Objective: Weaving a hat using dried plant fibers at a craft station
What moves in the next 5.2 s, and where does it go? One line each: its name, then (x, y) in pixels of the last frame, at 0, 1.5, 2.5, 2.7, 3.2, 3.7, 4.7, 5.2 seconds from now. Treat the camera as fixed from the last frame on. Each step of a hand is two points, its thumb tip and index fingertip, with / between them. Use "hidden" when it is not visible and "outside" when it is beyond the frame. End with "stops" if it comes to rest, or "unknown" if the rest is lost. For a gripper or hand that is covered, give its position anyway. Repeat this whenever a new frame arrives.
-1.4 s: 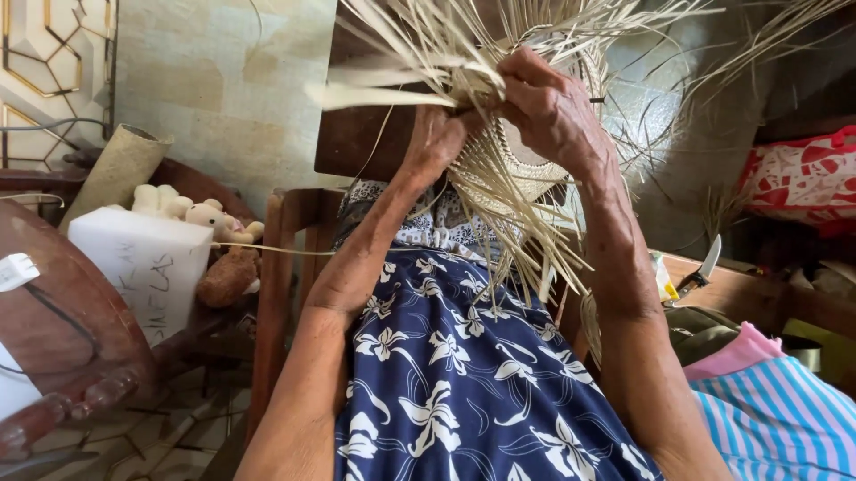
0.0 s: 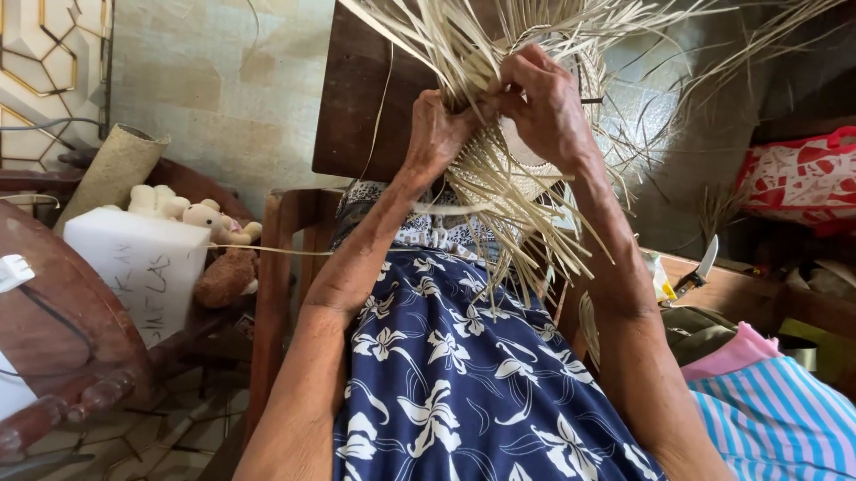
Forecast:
partly woven straw hat on wooden mold: (524, 120) (521, 132) (530, 109) (533, 101) (526, 114) (509, 117) (528, 112) (524, 108)
left hand: (491, 103)/(487, 110) (492, 102)/(478, 103) (482, 99)/(480, 96) (463, 87)/(464, 92) (447, 139)/(444, 144) (442, 161)/(441, 163) (446, 164)/(452, 153) (438, 158)/(439, 160)
right hand: (496, 91)/(501, 96) (489, 42)/(507, 52) (498, 118)/(499, 128) (445, 148)/(450, 156) (419, 226)/(418, 220) (525, 117)/(513, 88) (436, 144)/(434, 134) (438, 146)/(443, 138)

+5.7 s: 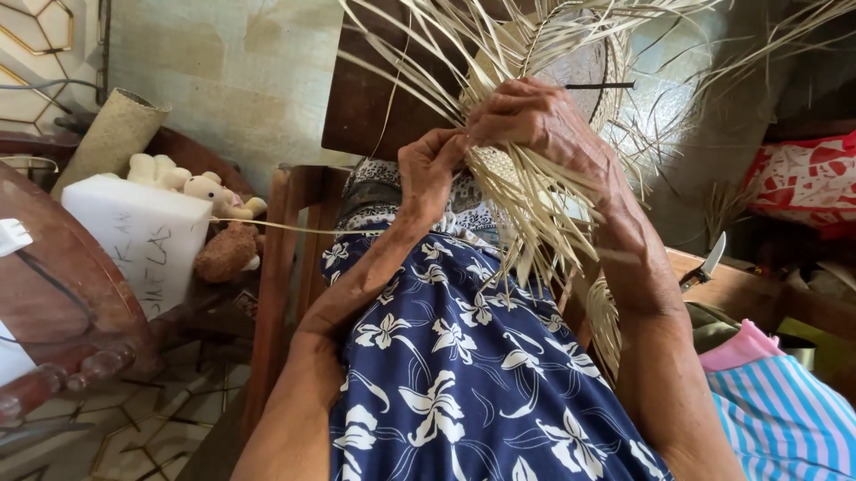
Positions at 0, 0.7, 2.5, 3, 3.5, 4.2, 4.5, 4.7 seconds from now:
partly woven straw hat on wooden mold: (546, 91) (548, 92) (538, 106) stops
left hand: (465, 140)/(470, 140) (469, 133)/(469, 139) (480, 120)/(482, 126) (480, 117)/(484, 125) (485, 118)/(492, 105) (495, 109)/(480, 101) (494, 110)/(495, 115) (498, 106)/(498, 114)
right hand: (472, 118)/(471, 112) (471, 124)/(472, 115) (497, 107)/(503, 101) (499, 90)/(513, 111) (497, 83)/(524, 89) (496, 81)/(510, 95) (527, 116)/(534, 96) (491, 69)/(498, 80)

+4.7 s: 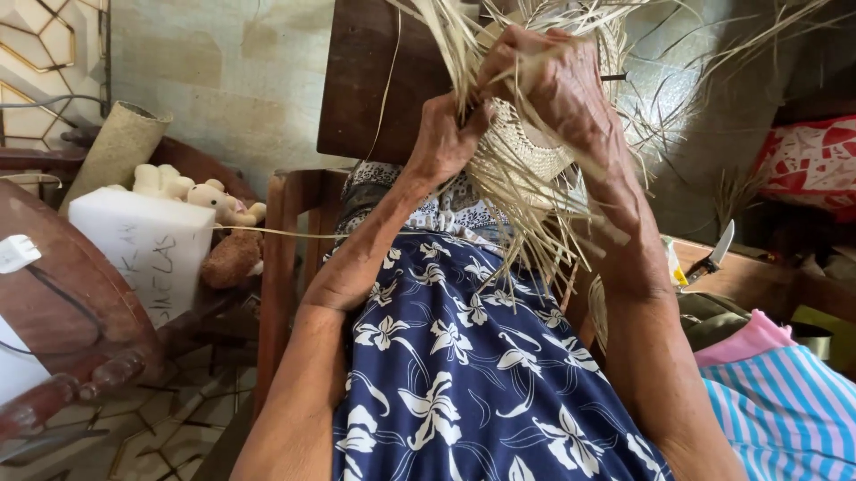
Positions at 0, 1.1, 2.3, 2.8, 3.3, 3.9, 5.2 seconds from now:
partly woven straw hat on wooden mold: (530, 104) (531, 107) (535, 106) (532, 101) (528, 101) (533, 103) (560, 84)
left hand: (487, 102)/(487, 109) (493, 90)/(489, 99) (494, 83)/(492, 94) (483, 91)/(474, 84) (501, 73)/(493, 91) (499, 88)/(483, 73) (496, 66)/(491, 77)
right hand: (478, 65)/(486, 75) (496, 79)/(505, 85) (504, 66)/(511, 65) (514, 78)/(518, 76) (501, 62)/(520, 69) (530, 99)/(525, 97) (453, 181)/(451, 169)

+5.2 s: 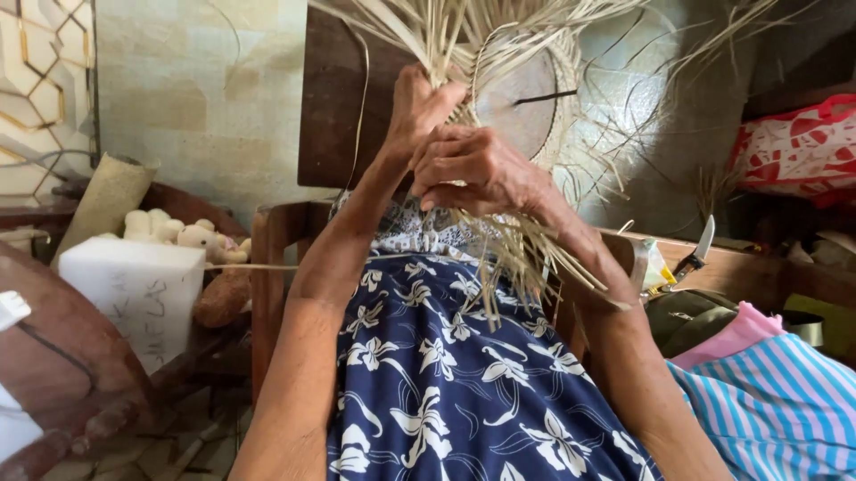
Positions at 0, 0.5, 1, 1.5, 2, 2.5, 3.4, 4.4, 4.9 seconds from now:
partly woven straw hat on wooden mold: (511, 107) (536, 102) (509, 116) (495, 125) (498, 137) (493, 137) (491, 142) (477, 170) (477, 170)
single long dried fiber strip: (281, 267) (281, 267) (281, 267) (281, 267) (281, 267) (281, 267) (281, 267) (323, 295) (296, 315)
left hand: (455, 94)/(450, 105) (400, 80)/(395, 83) (425, 155)/(400, 135) (349, 129)/(375, 148) (446, 175)/(432, 197) (440, 167)/(443, 182) (446, 179)/(469, 185) (403, 281)/(393, 286) (414, 320)/(389, 317)
right hand: (418, 205)/(416, 193) (435, 213)/(439, 202) (482, 229)/(447, 224) (499, 209)/(481, 220) (544, 81)/(533, 131) (529, 105)/(518, 146) (531, 102)/(524, 143) (607, 228)/(583, 232) (443, 312)/(408, 293)

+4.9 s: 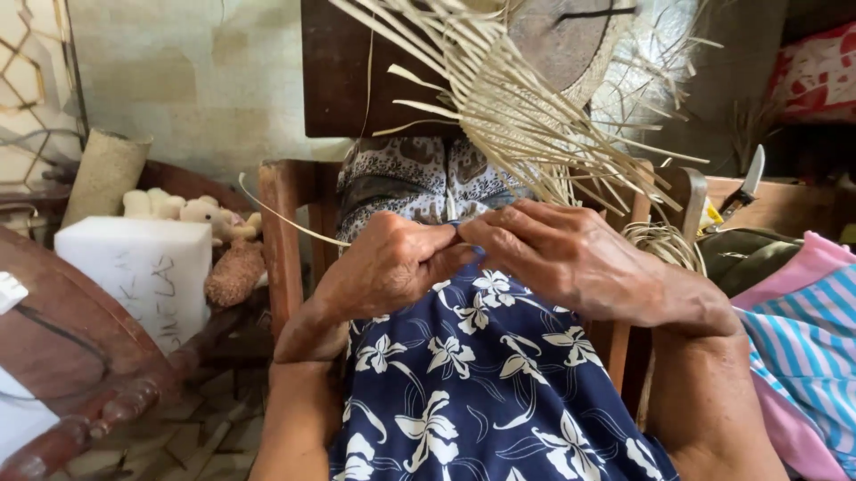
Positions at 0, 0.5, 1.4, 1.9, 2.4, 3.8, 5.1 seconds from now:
single long dried fiber strip: (341, 243) (773, 42) (486, 178) (498, 97) (736, 80) (451, 135) (549, 208)
left hand: (473, 262)/(437, 264) (368, 181)/(371, 177) (479, 188)/(480, 191) (346, 253)/(337, 244) (500, 231)/(474, 198) (380, 293)/(365, 316) (542, 223)/(552, 215)
right hand: (506, 251)/(466, 227) outside (491, 152)/(494, 167) outside/(643, 11) (561, 111)/(560, 117) (839, 11)/(821, 6) (559, 208)/(555, 212)

